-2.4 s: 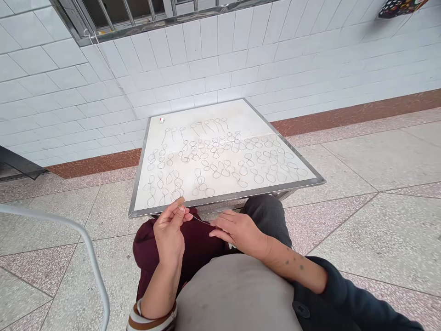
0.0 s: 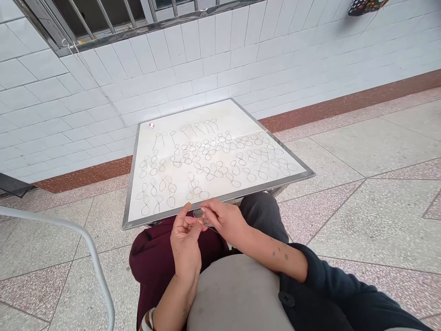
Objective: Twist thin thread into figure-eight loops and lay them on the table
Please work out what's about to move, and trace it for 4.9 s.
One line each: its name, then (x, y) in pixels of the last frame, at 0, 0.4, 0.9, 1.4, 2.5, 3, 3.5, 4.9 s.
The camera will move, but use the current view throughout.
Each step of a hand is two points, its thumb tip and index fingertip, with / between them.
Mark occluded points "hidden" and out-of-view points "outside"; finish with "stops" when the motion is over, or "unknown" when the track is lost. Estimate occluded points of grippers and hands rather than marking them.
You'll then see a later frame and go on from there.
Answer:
thin wire loop with twisted stem: (203, 221) (205, 223) (205, 225) (203, 225) (173, 219) (184, 218) (196, 213) (229, 118)
left hand: (200, 219)/(188, 205) (202, 218)/(191, 204) (204, 220)/(194, 205) (199, 219)/(188, 204) (163, 213)/(149, 203) (179, 212)/(166, 202) (190, 212)/(176, 197) unknown
right hand: (205, 209)/(202, 211) (202, 210)/(199, 209) (200, 213)/(198, 217) (204, 210)/(202, 213) (202, 232)/(201, 240) (196, 224)/(193, 221) (205, 214)/(198, 215) (232, 124)/(233, 124)

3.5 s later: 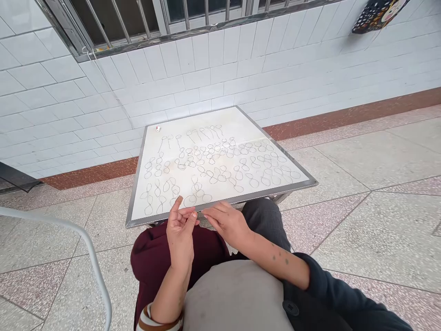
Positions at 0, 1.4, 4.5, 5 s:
thin wire loop with twisted stem: (199, 213) (234, 124) (229, 124) (227, 126)
right hand: (208, 215)/(202, 216) (237, 130)/(238, 130) (230, 129)/(232, 130) (228, 130)/(230, 130)

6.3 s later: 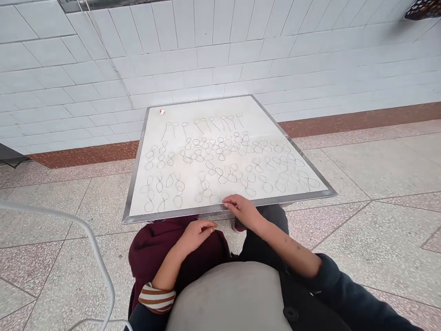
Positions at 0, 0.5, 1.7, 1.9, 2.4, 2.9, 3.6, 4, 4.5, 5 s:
thin figure-eight wire loop: (212, 197) (216, 197) (245, 239) (251, 243) (248, 253) (245, 246) (239, 242) (241, 240) (238, 239) (225, 238)
left hand: (214, 231)/(219, 228) (205, 231)/(208, 227) (238, 243)/(224, 214) (245, 250)/(228, 215) (245, 250)/(230, 217) (243, 250)/(237, 217) (233, 239)/(218, 213) (238, 243)/(220, 212) (235, 241)/(218, 212) (222, 234)/(200, 207)
right hand: (227, 204)/(224, 205) (220, 196)/(219, 198) (250, 237)/(246, 235) (254, 240)/(253, 240) (248, 254)/(246, 249) (251, 243)/(243, 225) (247, 241)/(242, 232) (245, 237)/(245, 237) (243, 239)/(237, 238) (245, 237)/(233, 226)

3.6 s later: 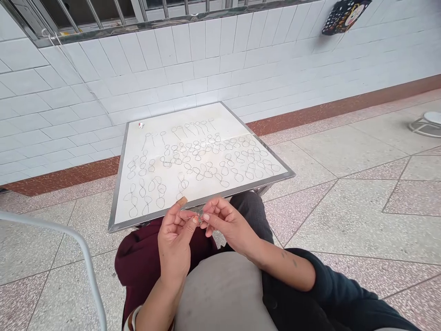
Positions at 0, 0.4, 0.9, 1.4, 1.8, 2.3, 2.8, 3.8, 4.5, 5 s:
thin figure-eight wire loop: (201, 219) (202, 217) (200, 217) (190, 218) (177, 221) (168, 229) (184, 218) (185, 217) (171, 216) (180, 217)
left hand: (195, 217)/(184, 200) (200, 219)/(186, 199) (198, 219)/(185, 199) (187, 214)/(168, 197) (172, 212)/(153, 197) (157, 214)/(141, 193) (179, 214)/(165, 196) (179, 213)/(164, 200) (164, 210)/(140, 194) (176, 210)/(153, 193)
right hand: (205, 216)/(204, 211) (205, 214)/(207, 216) (206, 217)/(201, 217) (208, 216)/(198, 209) (200, 230)/(204, 235) (203, 207)/(204, 217) (182, 220)/(189, 225) (189, 219)/(189, 222) (191, 233)/(193, 240) (185, 225)/(182, 217)

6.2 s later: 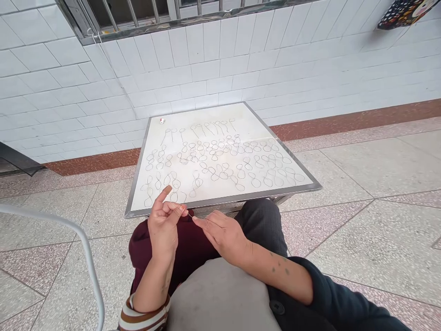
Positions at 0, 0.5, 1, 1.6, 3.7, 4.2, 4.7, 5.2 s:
thin figure-eight wire loop: (188, 212) (191, 213) (166, 204) (196, 206) (241, 122) stops
left hand: (185, 203)/(171, 187) (188, 207)/(173, 188) (162, 200)/(143, 184) (188, 200)/(165, 178) unknown
right hand: (204, 225)/(193, 221) (197, 220)/(196, 224) (212, 235)/(212, 244) (211, 219)/(208, 223) (243, 124)/(241, 129) (200, 205)/(197, 208) (199, 192)/(195, 191) (199, 190)/(197, 192)

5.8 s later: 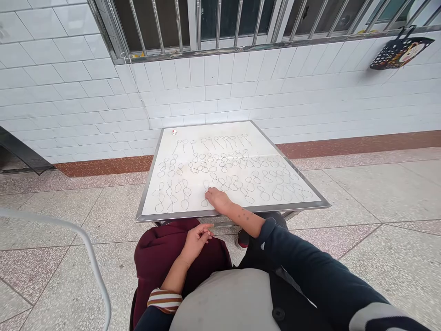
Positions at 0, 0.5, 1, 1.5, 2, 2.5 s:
thin figure-eight wire loop: (206, 199) (204, 198) (205, 210) (212, 211) (216, 214) (212, 216)
left hand: (211, 232)/(213, 227) (195, 214)/(187, 204) (205, 213)/(194, 200) (210, 216)/(201, 202) (214, 215)/(203, 203) (209, 214)/(200, 202)
right hand: (210, 198)/(208, 199) (206, 195)/(206, 198) (210, 211)/(208, 212) (222, 209)/(217, 207) (224, 212)/(220, 215) (221, 216)/(213, 220)

